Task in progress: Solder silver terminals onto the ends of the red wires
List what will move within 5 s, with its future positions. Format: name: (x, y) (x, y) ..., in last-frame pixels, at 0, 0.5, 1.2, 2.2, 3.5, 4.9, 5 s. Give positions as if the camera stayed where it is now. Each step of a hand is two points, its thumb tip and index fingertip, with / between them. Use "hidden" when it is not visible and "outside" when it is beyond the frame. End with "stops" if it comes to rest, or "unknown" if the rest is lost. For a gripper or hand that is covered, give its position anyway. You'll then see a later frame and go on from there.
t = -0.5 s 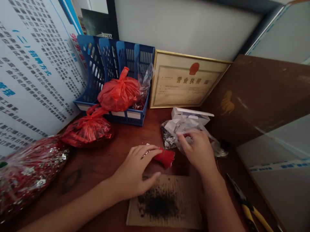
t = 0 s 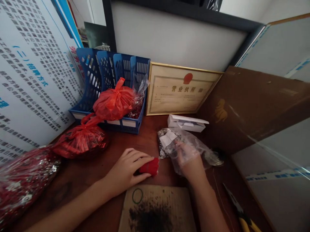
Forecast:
banded bundle of red wires: (148, 166) (148, 162) (135, 183) (130, 184) (138, 171) stops
left hand: (150, 173)/(154, 159) (149, 171)/(152, 156) (134, 191)/(141, 173) (130, 190)/(136, 177) (139, 178)/(142, 167) (138, 172)/(141, 165) (137, 172)/(141, 166)
right hand: (174, 146)/(174, 143) (168, 135)/(171, 132) (142, 190)/(132, 174) (141, 187)/(131, 183) (146, 175)/(139, 168) stops

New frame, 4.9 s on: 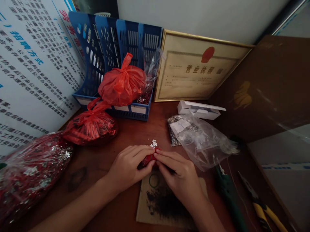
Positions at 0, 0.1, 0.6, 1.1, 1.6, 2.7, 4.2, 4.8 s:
scorched cardboard piece: (167, 200) (167, 200) (167, 200) (171, 205) (174, 220) (165, 222) (167, 210) (167, 210)
green rubber band: (154, 180) (154, 180) (154, 180) (154, 180) (154, 193) (158, 173) stops
left hand: (152, 159)/(155, 152) (151, 159)/(155, 153) (149, 159)/(153, 153) (145, 169)/(152, 153) outside/(153, 204) (144, 200)/(133, 194) (152, 164)/(157, 149) (151, 161)/(153, 151)
right hand: (161, 161)/(152, 156) (161, 161)/(152, 157) (176, 168)/(176, 147) outside/(179, 176) outside/(179, 190) outside/(178, 188) (160, 161)/(152, 148) (159, 162)/(152, 149)

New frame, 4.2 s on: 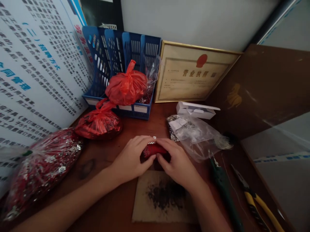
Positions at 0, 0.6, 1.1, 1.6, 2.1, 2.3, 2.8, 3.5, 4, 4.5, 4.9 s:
clear plastic bag of silver terminals: (194, 135) (194, 135) (194, 135) (194, 135) (194, 135) (194, 135) (194, 135) (187, 130) (186, 129) (185, 126) (185, 126)
left hand: (153, 155)/(158, 142) (152, 154)/(154, 145) (153, 153)/(153, 144) (153, 153)/(154, 143) (155, 153)/(155, 143) (155, 153)/(155, 143) (186, 156)/(194, 134) (180, 136)/(188, 124) (177, 135)/(182, 113) (154, 159)/(157, 145) (150, 160)/(154, 149)
right hand: (160, 153)/(153, 141) (160, 153)/(153, 141) (219, 189)/(230, 186) (225, 197)/(228, 190) (229, 198)/(232, 199) (229, 197)/(230, 195) (228, 196)/(229, 194) (226, 196)/(230, 194) (227, 194)/(229, 193) (213, 186)/(212, 181) (158, 156)/(150, 148)

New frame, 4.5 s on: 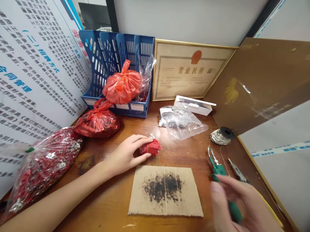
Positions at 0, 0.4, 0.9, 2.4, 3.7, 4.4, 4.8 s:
banded bundle of red wires: (150, 148) (146, 152) (145, 151) (148, 150) (144, 145) stops
small bunch of loose red wires: hidden hidden hidden (167, 159) (155, 187) (154, 183) (154, 183)
left hand: (149, 155)/(152, 142) (146, 156)/(149, 146) (147, 152)/(150, 145) (147, 157)/(150, 142) (153, 187)/(151, 172) (152, 186)/(148, 179) (152, 188)/(151, 171)
right hand: (204, 178)/(203, 173) (153, 152)/(145, 145) (153, 150)/(145, 147) (167, 160)/(161, 156) (165, 151)/(163, 155) (164, 163)/(163, 171) (163, 160)/(159, 165)

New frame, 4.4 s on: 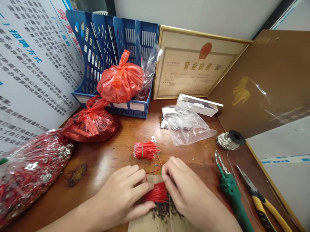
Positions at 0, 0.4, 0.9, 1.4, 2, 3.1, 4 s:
small bunch of loose red wires: (156, 193) (156, 193) (155, 193) (155, 193) (155, 198) (156, 201) (156, 201)
left hand: (155, 202)/(150, 192) (155, 203)/(154, 182) (141, 172)/(147, 172) (144, 180)/(143, 179) (140, 180)/(141, 182) (148, 184)/(150, 186) (144, 181)/(145, 183)
right hand: (168, 173)/(167, 183) (166, 168)/(163, 174) (165, 167)/(163, 172) (165, 166)/(164, 173) (163, 184)/(164, 195) (165, 178)/(162, 182) (168, 180)/(166, 187)

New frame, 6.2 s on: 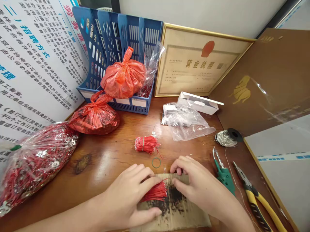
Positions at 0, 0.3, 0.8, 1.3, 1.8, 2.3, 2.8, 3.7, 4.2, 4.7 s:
scorched cardboard piece: (170, 201) (173, 203) (163, 191) stops
small bunch of loose red wires: (155, 191) (157, 192) (151, 180) stops
left hand: (158, 212)/(163, 184) outside/(166, 178) (149, 193)/(154, 170) (149, 186)/(154, 172) (151, 190)/(155, 172) (154, 195)/(154, 172) (153, 193)/(154, 172) (153, 194)/(157, 170) (151, 184)/(157, 168) (154, 194)/(156, 171)
right hand: (179, 179)/(174, 178) (176, 173)/(170, 176) (171, 171)/(167, 175) (168, 173)/(163, 178) (171, 177)/(168, 184) unknown

